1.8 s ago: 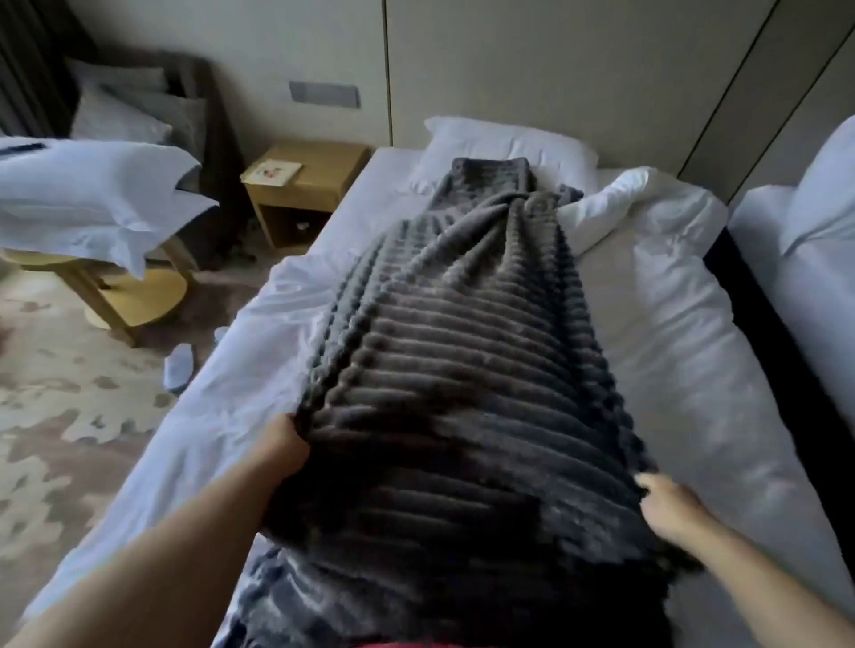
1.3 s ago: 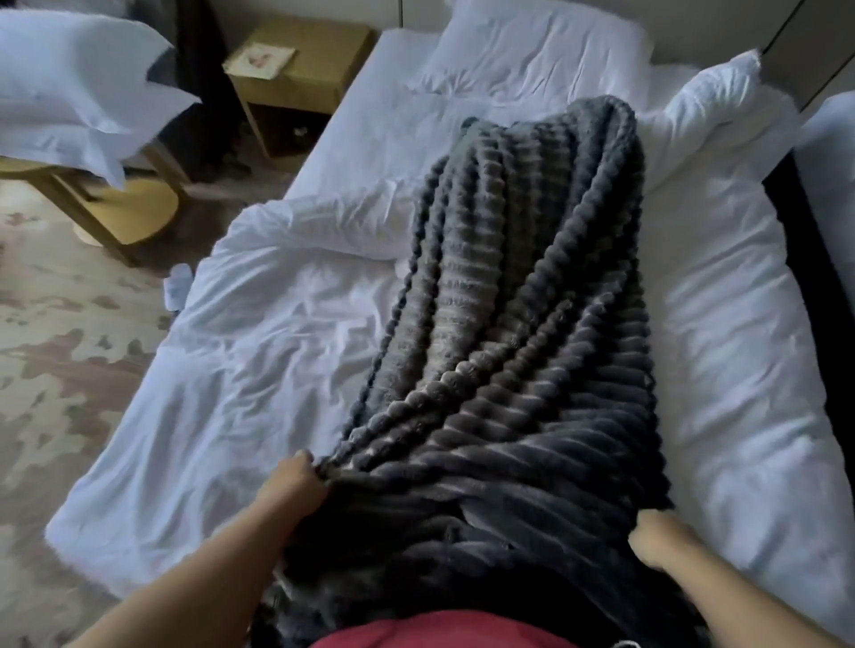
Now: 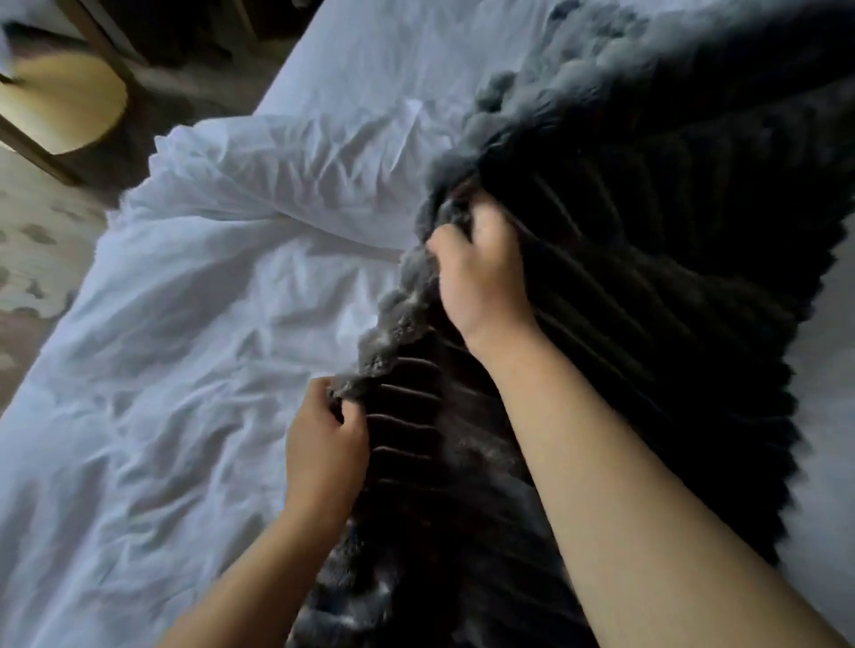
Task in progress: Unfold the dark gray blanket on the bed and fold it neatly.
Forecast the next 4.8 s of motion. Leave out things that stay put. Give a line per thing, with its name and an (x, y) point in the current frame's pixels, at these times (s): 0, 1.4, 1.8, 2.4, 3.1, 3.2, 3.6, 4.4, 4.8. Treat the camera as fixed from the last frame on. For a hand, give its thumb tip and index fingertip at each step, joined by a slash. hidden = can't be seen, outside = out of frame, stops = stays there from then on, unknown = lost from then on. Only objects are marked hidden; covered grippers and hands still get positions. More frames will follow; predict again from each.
dark gray ribbed blanket: (588, 314) hidden hidden outside outside outside (532, 603) (560, 426) (548, 437)

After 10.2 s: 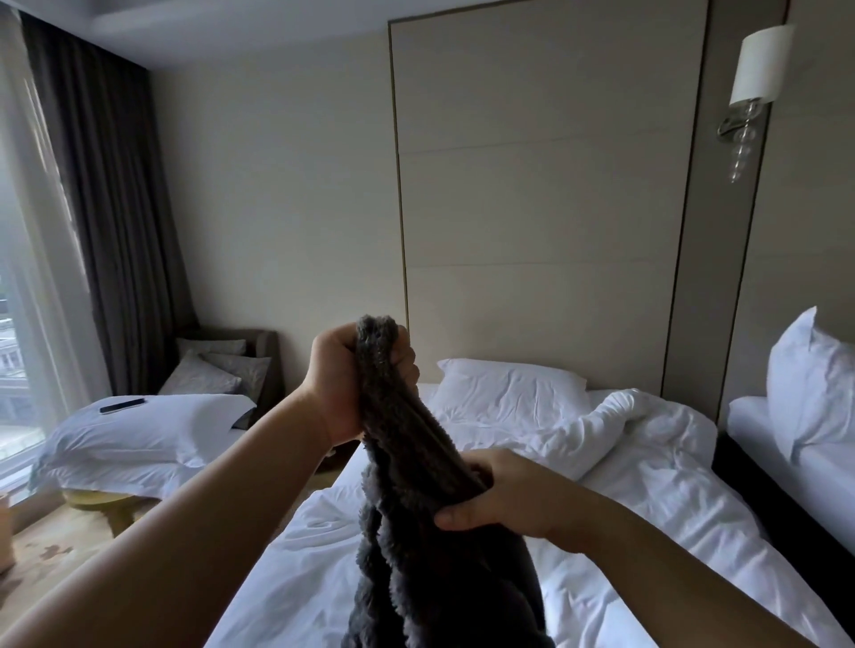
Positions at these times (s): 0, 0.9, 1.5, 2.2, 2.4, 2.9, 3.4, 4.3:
dark gray ribbed blanket: (441, 534) (450, 556) (526, 623) (513, 593) (522, 604) outside outside (509, 446)
left hand: (380, 344)/(382, 358) (376, 337)/(394, 332) (547, 528)/(543, 438) (428, 457)/(432, 456) (433, 468)/(442, 463) (420, 572)/(401, 583) outside (431, 377)/(430, 389)
right hand: (431, 523)/(424, 492) (566, 591)/(587, 581) (527, 470)/(527, 473) (755, 588)/(749, 584) (766, 583)/(740, 576) outside outside (569, 371)/(569, 375)

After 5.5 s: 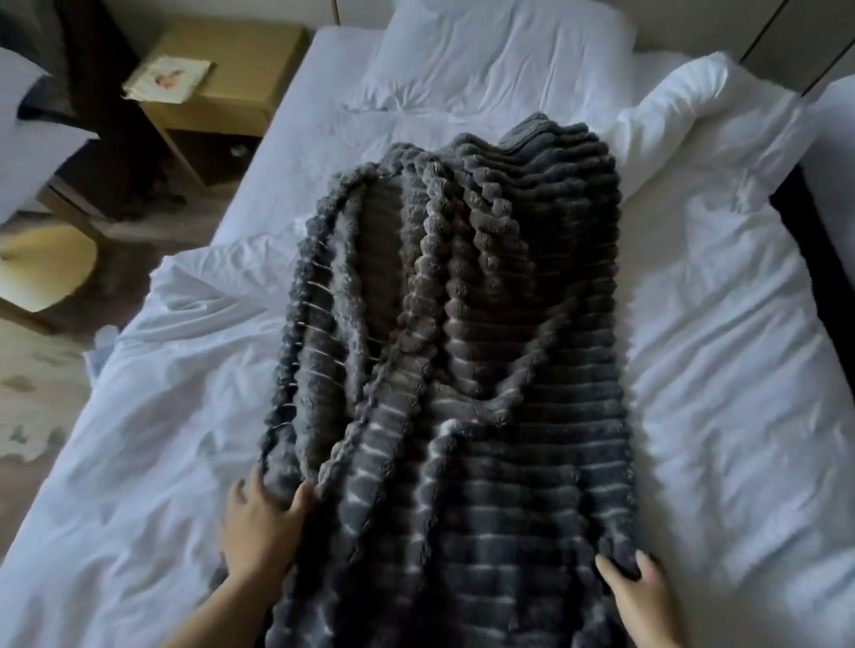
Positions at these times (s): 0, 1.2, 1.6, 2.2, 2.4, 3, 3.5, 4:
dark gray ribbed blanket: (454, 394) (443, 532) (458, 461) (464, 442) (446, 448) (462, 512) (473, 476) (471, 423)
left hand: (312, 486)/(272, 477) (230, 375)/(229, 370) (297, 442)/(282, 465) (250, 571)/(252, 571) (211, 630)/outside outside (291, 474)/(269, 483) (308, 624)/(280, 621)
right hand: (590, 560)/(606, 571) (671, 374)/(666, 382) (610, 474)/(618, 467) (411, 537)/(403, 523) (371, 543)/(369, 533) outside (708, 506)/(703, 509) outside/(707, 640)

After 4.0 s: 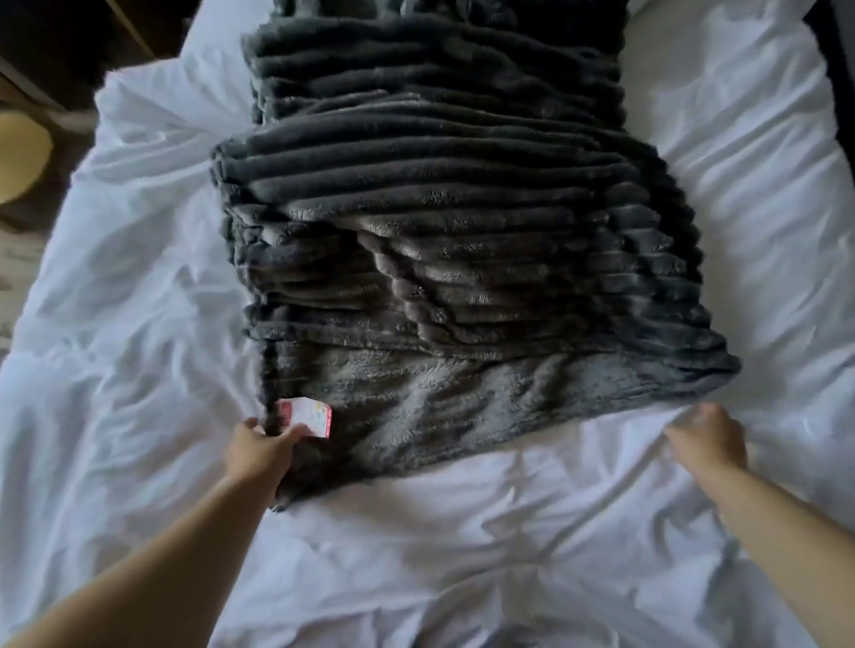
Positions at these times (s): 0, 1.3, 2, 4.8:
dark gray ribbed blanket: (461, 240) (406, 249) outside hidden
left hand: (304, 425)/(277, 427) (218, 521)/(245, 512) outside unknown
right hand: (672, 430)/(691, 422) (231, 543)/(141, 536) outside outside

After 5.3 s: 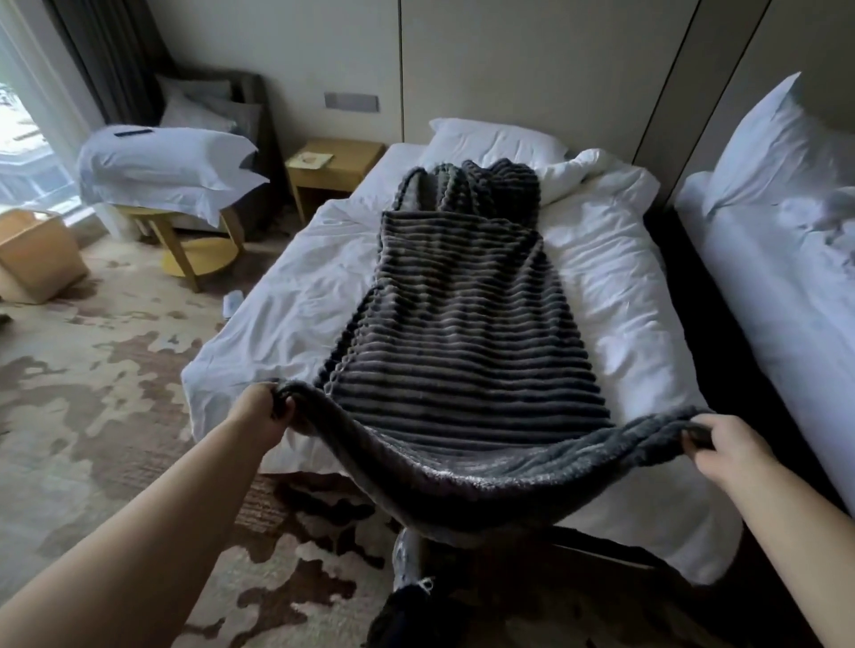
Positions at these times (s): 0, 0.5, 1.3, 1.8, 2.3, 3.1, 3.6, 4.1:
dark gray ribbed blanket: (461, 319) (459, 286) (463, 309) (467, 302) (467, 303) (464, 242) (434, 275) (426, 318)

